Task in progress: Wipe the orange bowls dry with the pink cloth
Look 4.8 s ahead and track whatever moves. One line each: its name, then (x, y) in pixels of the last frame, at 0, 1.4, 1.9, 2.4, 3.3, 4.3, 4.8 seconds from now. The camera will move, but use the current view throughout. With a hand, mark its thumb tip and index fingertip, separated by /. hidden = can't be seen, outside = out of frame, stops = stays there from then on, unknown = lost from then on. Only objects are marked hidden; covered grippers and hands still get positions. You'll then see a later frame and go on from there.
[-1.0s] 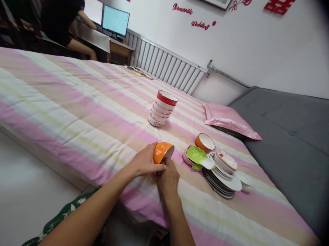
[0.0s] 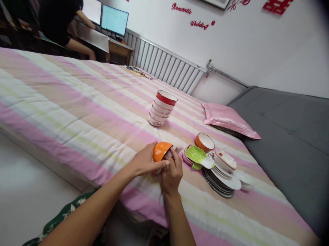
pink cloth: (169, 154) (169, 156) hidden hidden (163, 171) (161, 162) (163, 158)
left hand: (169, 161)/(162, 145) (160, 166)/(161, 144) (160, 164)/(162, 145) (160, 164)/(162, 146) (163, 162)/(161, 143) (164, 146)/(157, 144) (162, 144)/(157, 144)
right hand: (167, 160)/(164, 154) (163, 160)/(164, 149) (158, 164)/(156, 156) (158, 166)/(155, 158) (161, 159)/(160, 152) (159, 165)/(158, 149) (155, 169)/(162, 146)

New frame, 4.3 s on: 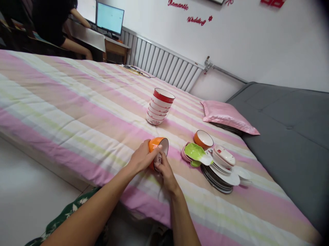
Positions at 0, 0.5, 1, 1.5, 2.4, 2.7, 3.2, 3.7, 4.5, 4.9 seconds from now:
pink cloth: (158, 160) (160, 156) (158, 159) (159, 156) (159, 156) (160, 156) (161, 158) (159, 168) (162, 163) (162, 159)
left hand: (160, 144)/(154, 142) (159, 142)/(154, 143) (158, 143)/(153, 142) (158, 142)/(153, 142) (158, 143)/(153, 142) (158, 143)/(154, 142) (159, 142)/(153, 142) (158, 142)/(153, 143) (167, 153)/(154, 146) (162, 152)/(153, 147)
right hand: (156, 163)/(155, 147) (151, 167)/(158, 144) (148, 167)/(148, 162) (158, 160)/(159, 146) (161, 169)/(149, 165) (161, 167)/(149, 164) (160, 157)/(161, 151) (157, 171)/(152, 168) (157, 160)/(155, 164) (153, 168)/(153, 166)

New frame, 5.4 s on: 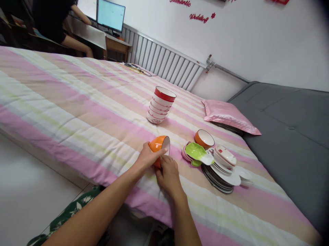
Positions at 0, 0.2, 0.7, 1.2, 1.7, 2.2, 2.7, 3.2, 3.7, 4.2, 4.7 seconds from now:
orange bowl: (160, 148) (160, 147) (171, 151) (164, 149) (163, 149) (165, 149) (170, 154) (165, 152) (163, 148) (165, 150) (167, 153)
pink cloth: (167, 161) (169, 163) (174, 168) (167, 163) (165, 165) (174, 160) (178, 166) (170, 163) (162, 169) (162, 162) (174, 155)
left hand: (166, 148)/(154, 144) (161, 141)/(154, 142) (167, 146)/(164, 139) (165, 145)/(164, 140) (164, 144)/(163, 139) (163, 143)/(162, 147) (170, 151)/(171, 147) (166, 151)/(164, 153) (167, 156)/(159, 147) (165, 161)/(160, 145) (165, 164)/(162, 144)
right hand: (160, 170)/(155, 158) (158, 162)/(155, 159) (173, 153)/(172, 147) (157, 164)/(158, 150) (159, 163)/(157, 158) (165, 155)/(164, 150) (181, 153)/(176, 148) (162, 161)/(159, 155) (153, 171)/(156, 169) (161, 165)/(156, 162) (176, 157)/(171, 150)

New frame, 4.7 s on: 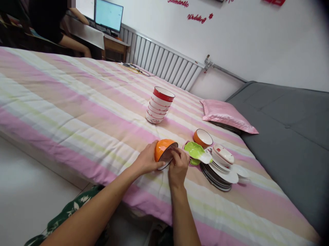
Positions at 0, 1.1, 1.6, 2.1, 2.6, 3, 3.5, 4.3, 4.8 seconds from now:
orange bowl: (166, 152) (165, 151) (164, 152) (164, 151) (169, 158) (174, 160) (174, 158) (165, 162) (173, 159)
pink cloth: (173, 154) (167, 160) (183, 158) (177, 145) (179, 157) (186, 157) (182, 158) (172, 161) (185, 157)
left hand: (164, 163)/(161, 143) (164, 162)/(160, 143) (163, 159)/(159, 143) (166, 162)/(161, 142) (163, 171)/(171, 146) stops
right hand: (175, 156)/(169, 150) (165, 160)/(165, 154) (184, 155)/(185, 150) (178, 155)/(182, 143) (177, 155)/(179, 145) (183, 156)/(183, 148) unknown

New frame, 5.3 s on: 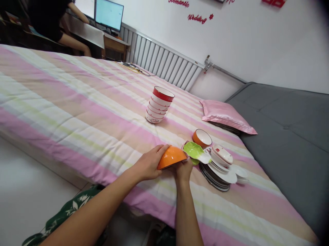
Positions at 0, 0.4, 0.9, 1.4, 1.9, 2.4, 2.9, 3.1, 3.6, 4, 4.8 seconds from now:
orange bowl: (171, 157) (167, 155) (164, 156) (166, 154) (170, 151) (172, 149) (168, 155) (166, 154) (162, 156) (164, 153) (159, 147)
pink cloth: (182, 157) (180, 157) (177, 156) (183, 156) (179, 157) (174, 159) (184, 156) (178, 157) (170, 161) (176, 156) (168, 153)
left hand: (162, 170)/(170, 146) (164, 157)/(159, 147) (149, 151)/(149, 152) (153, 149)/(154, 153) (158, 150)/(160, 153) (163, 152)/(165, 151) (159, 154)/(158, 143) (160, 157)/(164, 142) (162, 163)/(167, 146) (161, 160)/(164, 142) (155, 151)/(154, 137)

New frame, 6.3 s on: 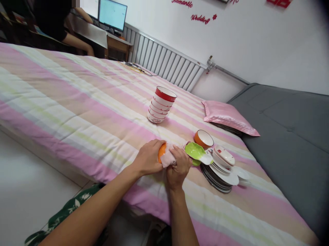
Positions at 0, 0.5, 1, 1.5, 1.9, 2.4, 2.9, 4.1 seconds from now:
pink cloth: (168, 157) (172, 156) (176, 153) (175, 158) (179, 161) (178, 157) stops
left hand: (164, 159)/(166, 144) (166, 160)/(166, 143) (164, 158)/(163, 141) (162, 159)/(164, 140) (167, 167)/(170, 144) (165, 164)/(168, 144) (166, 163)/(166, 143) (163, 161)/(164, 142)
right hand: (174, 158)/(170, 150) (174, 158)/(173, 149) (170, 157)/(172, 146) (166, 155)/(169, 148) (179, 157)/(180, 152) (176, 157)/(177, 150) (169, 157)/(170, 152) (169, 155)/(169, 152)

